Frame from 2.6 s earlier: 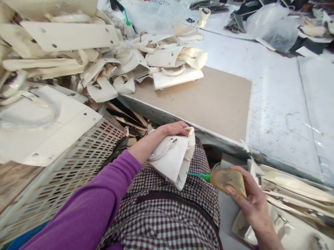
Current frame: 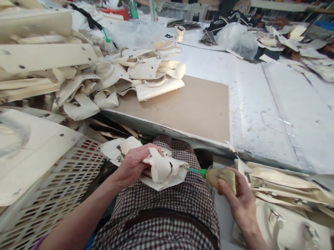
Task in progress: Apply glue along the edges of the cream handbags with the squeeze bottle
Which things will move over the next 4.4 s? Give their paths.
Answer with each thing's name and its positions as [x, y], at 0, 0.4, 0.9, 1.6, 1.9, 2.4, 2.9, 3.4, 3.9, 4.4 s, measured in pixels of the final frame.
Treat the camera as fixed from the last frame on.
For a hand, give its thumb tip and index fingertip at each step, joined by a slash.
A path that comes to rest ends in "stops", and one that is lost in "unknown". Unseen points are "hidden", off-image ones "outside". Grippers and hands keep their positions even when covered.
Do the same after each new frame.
cream handbag: [149, 162] [148, 162] [148, 163] [147, 167] [147, 166] [147, 169] [147, 173] [148, 173] [148, 171] [149, 170]
glue squeeze bottle with green nozzle: [219, 178] [224, 180] [218, 182] [219, 186] [218, 183] [220, 192] [217, 203] [219, 204] [220, 203] [217, 201]
left hand: [157, 153]/[162, 157] [158, 156]/[163, 161] [159, 160]/[163, 164] [161, 165]/[166, 170] [161, 163]/[165, 170] [161, 168]/[164, 174] [162, 174]/[165, 182] [162, 177]/[165, 182] [164, 175]/[166, 181] [164, 174]/[166, 180]
right hand: [220, 179]/[226, 171] [223, 181]/[230, 173] [218, 182]/[221, 173] [219, 186]/[223, 177] [218, 184]/[224, 175] [221, 191]/[224, 183] [218, 199]/[219, 193] [220, 200]/[224, 194] [220, 200]/[224, 195] [218, 200]/[224, 194]

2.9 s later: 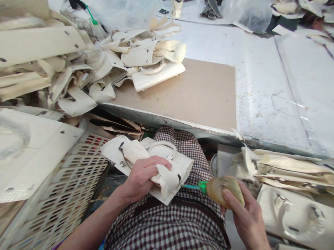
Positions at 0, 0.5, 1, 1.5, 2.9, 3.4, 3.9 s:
cream handbag: [150, 166] [151, 166] [152, 164] [152, 163] [153, 162] [153, 156] [134, 154]
glue squeeze bottle with green nozzle: [223, 191] [225, 191] [225, 190] [222, 188] [224, 178] [258, 192] [277, 198]
left hand: [166, 166]/[169, 173] [166, 170]/[170, 173] [169, 168]/[171, 173] [168, 166]/[171, 172] [166, 162]/[171, 166] [146, 148]/[155, 140] [119, 113]/[128, 117]
right hand: [225, 188]/[225, 180] [226, 188]/[229, 181] [227, 188]/[229, 182] [223, 187]/[229, 181] [223, 185]/[231, 173] [276, 197]/[258, 184] [287, 198]/[254, 180]

